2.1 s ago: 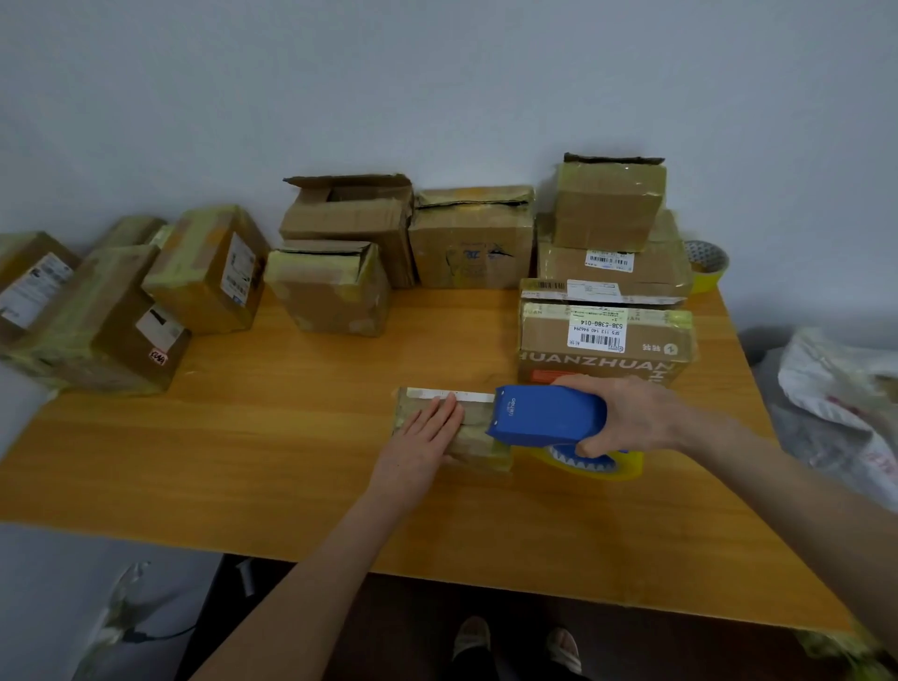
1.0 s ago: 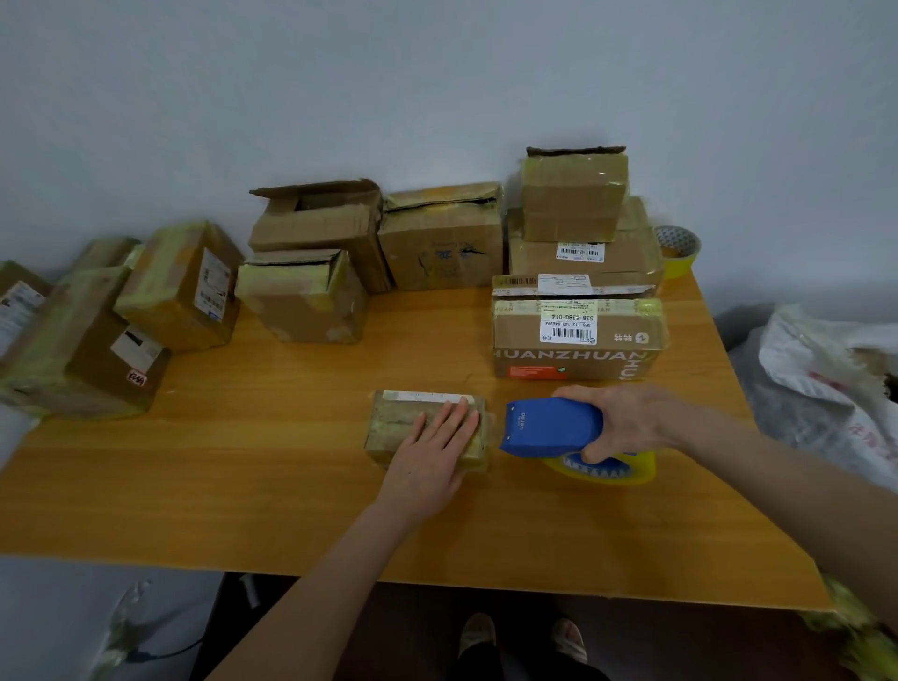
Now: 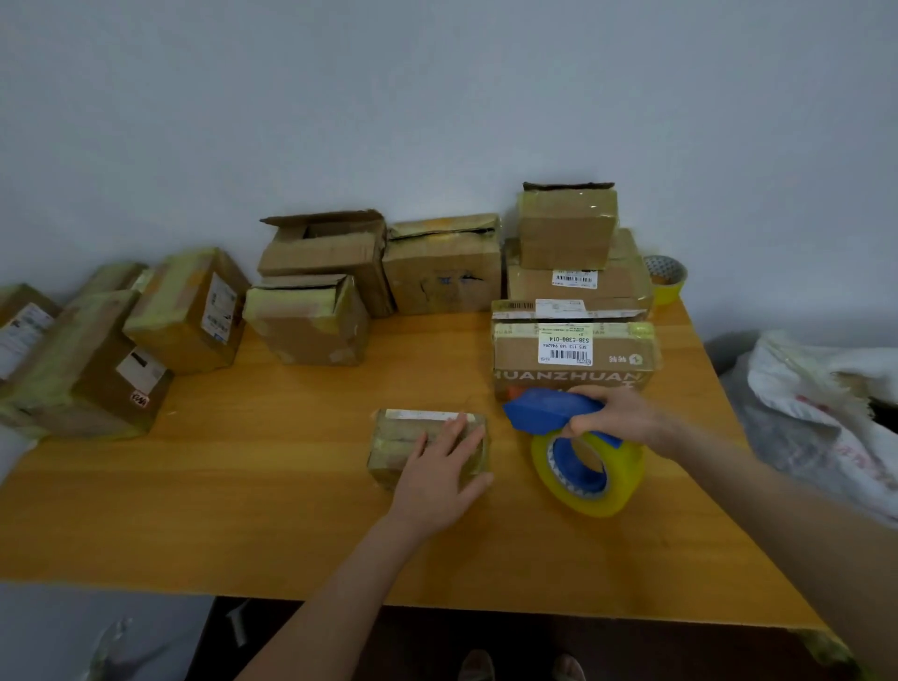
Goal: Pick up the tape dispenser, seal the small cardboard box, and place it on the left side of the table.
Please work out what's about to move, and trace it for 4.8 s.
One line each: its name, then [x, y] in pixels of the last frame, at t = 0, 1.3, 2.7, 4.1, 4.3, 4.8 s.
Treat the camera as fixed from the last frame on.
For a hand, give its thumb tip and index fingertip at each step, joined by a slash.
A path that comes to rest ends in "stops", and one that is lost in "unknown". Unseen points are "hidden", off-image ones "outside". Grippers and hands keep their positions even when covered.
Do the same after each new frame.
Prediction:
blue tape dispenser with yellowish tape roll: [579, 447] [594, 445] [570, 436] [481, 434] [483, 439] [505, 462]
small cardboard box with white label strip: [428, 447] [427, 443] [423, 411] [405, 423] stops
left hand: [489, 471]/[481, 418] [420, 437]/[377, 409] [429, 462]/[438, 417] [430, 425]/[440, 426] [422, 431]/[425, 429] [359, 440]/[364, 451]
right hand: [562, 434]/[558, 398] [452, 447]/[481, 411] [581, 426]/[601, 397] [510, 468]/[489, 412] [511, 469]/[487, 411] [525, 490]/[494, 424]

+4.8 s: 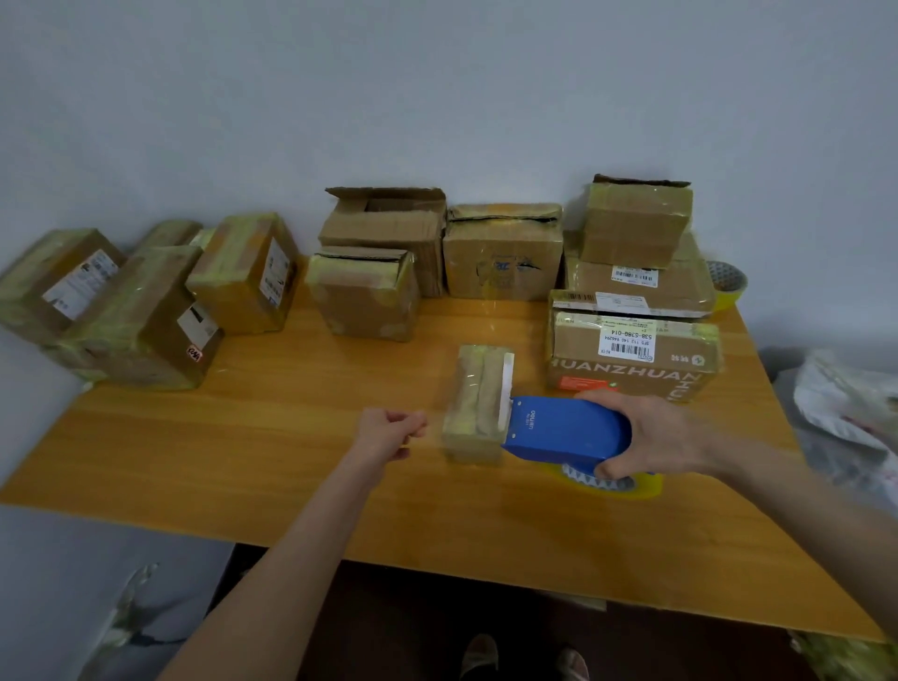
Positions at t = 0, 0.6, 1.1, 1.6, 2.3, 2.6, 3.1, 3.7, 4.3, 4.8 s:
blue tape dispenser with yellowish tape roll: [581, 442] [574, 449] [564, 452] [576, 448] [574, 449] [574, 449] [615, 436] [624, 441] [630, 433] [630, 433]
left hand: [421, 411]/[424, 422] [429, 419]/[429, 426] [419, 435]/[395, 416] [465, 461]/[494, 411] [471, 460]/[495, 410] [472, 463]/[494, 409] [492, 420]/[483, 388] [447, 417]/[422, 391] [459, 417]/[455, 405] [478, 438]/[456, 416]
right hand: [594, 473]/[565, 407] [585, 475]/[560, 415] [576, 476]/[551, 417] [579, 472]/[562, 415] [570, 468]/[557, 429] [559, 458]/[553, 426] [604, 423]/[619, 409] [603, 396]/[617, 376] [506, 421]/[512, 427] [498, 440]/[513, 393]

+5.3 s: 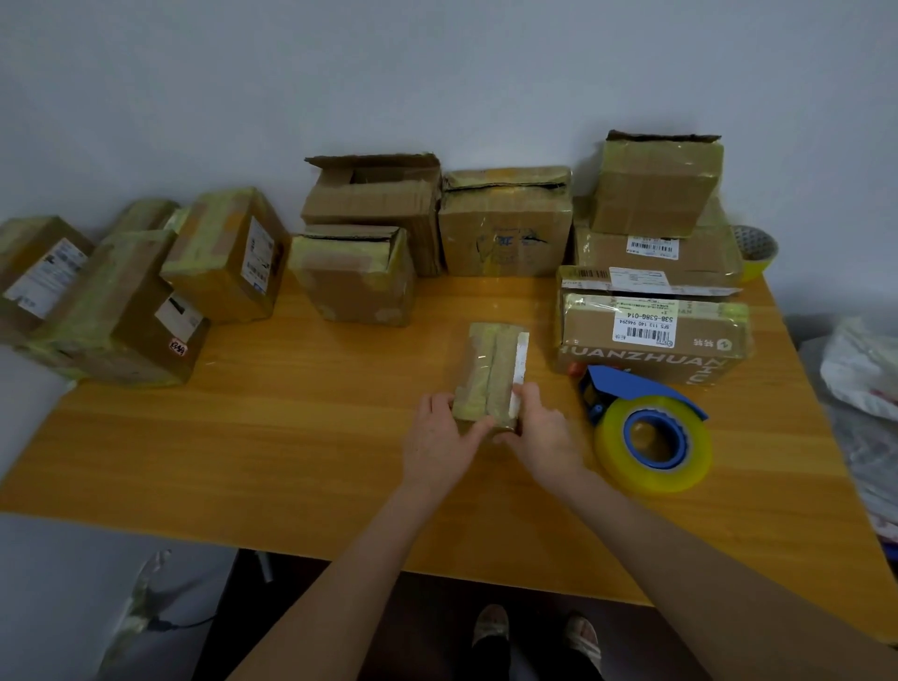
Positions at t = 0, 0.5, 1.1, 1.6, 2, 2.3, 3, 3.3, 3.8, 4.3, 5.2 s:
blue tape dispenser with yellowish tape roll: [647, 428] [647, 428] [641, 429] [621, 425] [621, 436] [612, 408] [597, 409] [578, 417] [610, 454] [599, 454] [596, 455]
small cardboard box with white label strip: [492, 379] [491, 424] [487, 398] stops
left hand: [492, 414]/[453, 395] [431, 390]/[464, 346] [519, 457]/[504, 386] [482, 449]/[482, 393] [487, 449]/[489, 391] [506, 364]/[515, 381] [510, 386]/[513, 392] [479, 391]/[482, 398] [424, 421]/[425, 431] [430, 427]/[433, 438] [490, 461]/[508, 410]
right hand: [496, 437]/[505, 387] [509, 416]/[536, 367] [635, 422]/[668, 384] [620, 422]/[633, 374] [614, 455]/[622, 416] [628, 438]/[614, 381] [611, 444]/[601, 385] [591, 456]/[569, 377] [636, 492]/[615, 432] [622, 488]/[608, 435] [599, 480]/[588, 412]

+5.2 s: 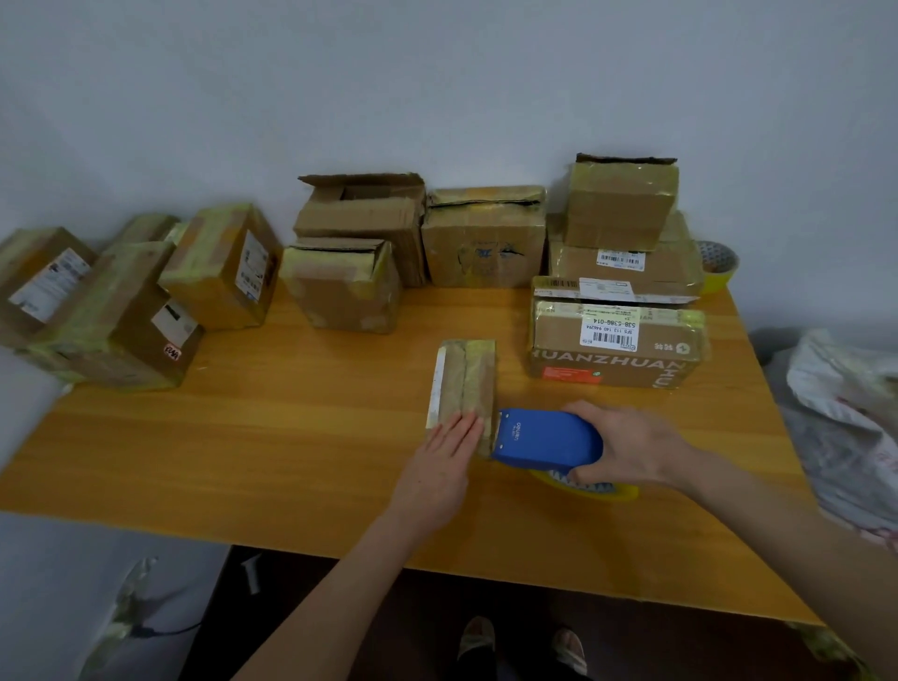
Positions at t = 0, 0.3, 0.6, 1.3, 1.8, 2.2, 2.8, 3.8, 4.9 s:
blue tape dispenser with yellowish tape roll: [561, 449] [574, 445] [584, 451] [585, 447] [609, 429] [618, 429] [625, 424] stops
small cardboard box with white label strip: [462, 396] [465, 397] [466, 397] [464, 397] [468, 397] [464, 397] [468, 392] [485, 376] [423, 379]
left hand: [462, 456]/[479, 407] [464, 466]/[479, 411] [465, 462]/[481, 409] [462, 465]/[484, 412] [460, 424]/[455, 384] [438, 429]/[427, 390] [441, 419]/[437, 399] [473, 419]/[457, 375] [398, 390]/[394, 386]
right hand: [562, 472]/[555, 409] [587, 470]/[565, 413] [589, 473]/[569, 422] [556, 453]/[560, 421] [604, 397]/[610, 382] [581, 377]/[581, 348] [470, 425]/[499, 386] [494, 411]/[503, 381] [432, 394]/[447, 373]

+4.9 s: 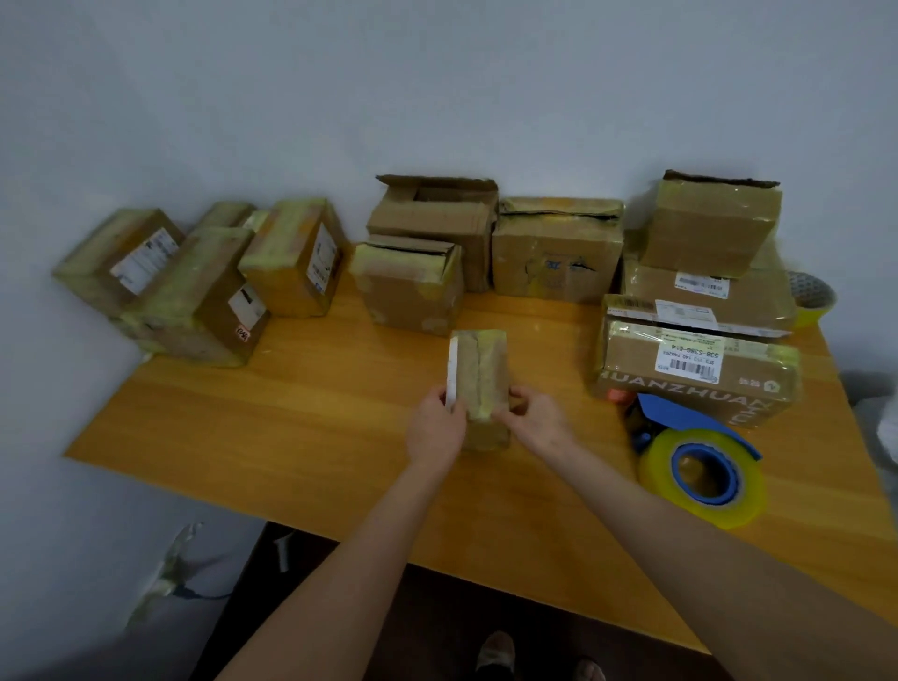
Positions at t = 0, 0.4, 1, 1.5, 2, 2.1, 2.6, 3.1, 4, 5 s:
blue tape dispenser with yellowish tape roll: [696, 459] [696, 459] [696, 459] [696, 459] [696, 459] [696, 459] [696, 459] [696, 459] [744, 484] [702, 431]
small cardboard box with white label strip: [478, 386] [366, 380] [355, 381] stops
small plain cardboard box: [710, 225] [710, 225] [710, 225] [698, 227] [643, 210] [592, 237] [553, 432] [581, 456] [594, 463] [620, 480]
left hand: [459, 395]/[453, 391] [342, 400]/[334, 395] [554, 282]/[542, 256] [700, 206]/[654, 189] [615, 149]/[597, 139] [563, 174]/[552, 160] [535, 389]/[505, 358] [568, 430]/[515, 402] [566, 446]/[520, 444] [586, 473]/[568, 424]
right hand: [492, 404]/[507, 384] [372, 407]/[377, 385] [610, 269]/[623, 244] [746, 215]/[772, 215] [725, 167]/[739, 177] [657, 209]/[663, 221] [570, 440]/[603, 457] [660, 444]/[663, 432] [714, 466]/[740, 432] [729, 469]/[709, 400]

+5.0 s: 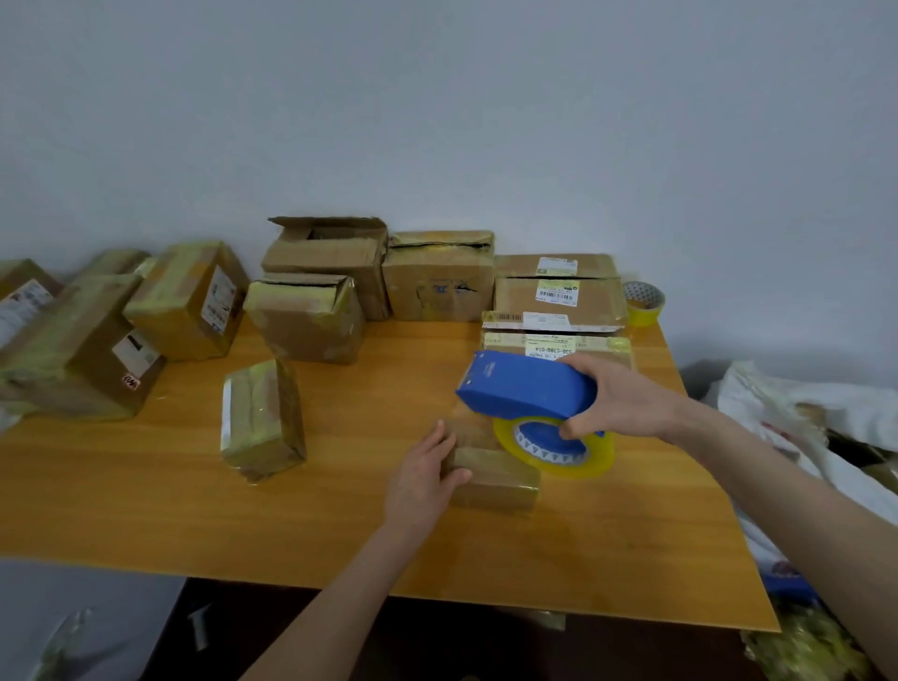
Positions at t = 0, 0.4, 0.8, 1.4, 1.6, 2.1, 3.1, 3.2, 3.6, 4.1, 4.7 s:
blue tape dispenser with yellowish tape roll: [536, 410] [532, 417] [518, 420] [526, 429] [522, 428] [520, 428] [557, 446] [560, 448] [588, 467] [588, 469] [596, 482]
small plain cardboard box: [491, 468] [480, 470] [480, 470] [480, 470] [480, 470] [486, 471] [472, 458] [472, 457] [473, 455] stops
left hand: [467, 468]/[451, 427] [458, 404]/[458, 428] [430, 417]/[433, 426] [412, 448]/[414, 461] [421, 451]/[411, 446] [457, 482]/[450, 429] [464, 455]/[461, 418] [462, 456]/[460, 419] [476, 472]/[476, 425] [497, 470]/[499, 430] [494, 469]/[500, 430]
right hand: [557, 438]/[541, 385] [557, 443]/[534, 392] [534, 438]/[491, 381] [522, 434]/[489, 378] [515, 431]/[485, 378] [514, 431]/[481, 375] [573, 469]/[530, 406] [582, 474]/[538, 408] [606, 491]/[568, 425] [601, 488]/[573, 423] [614, 503]/[581, 436]

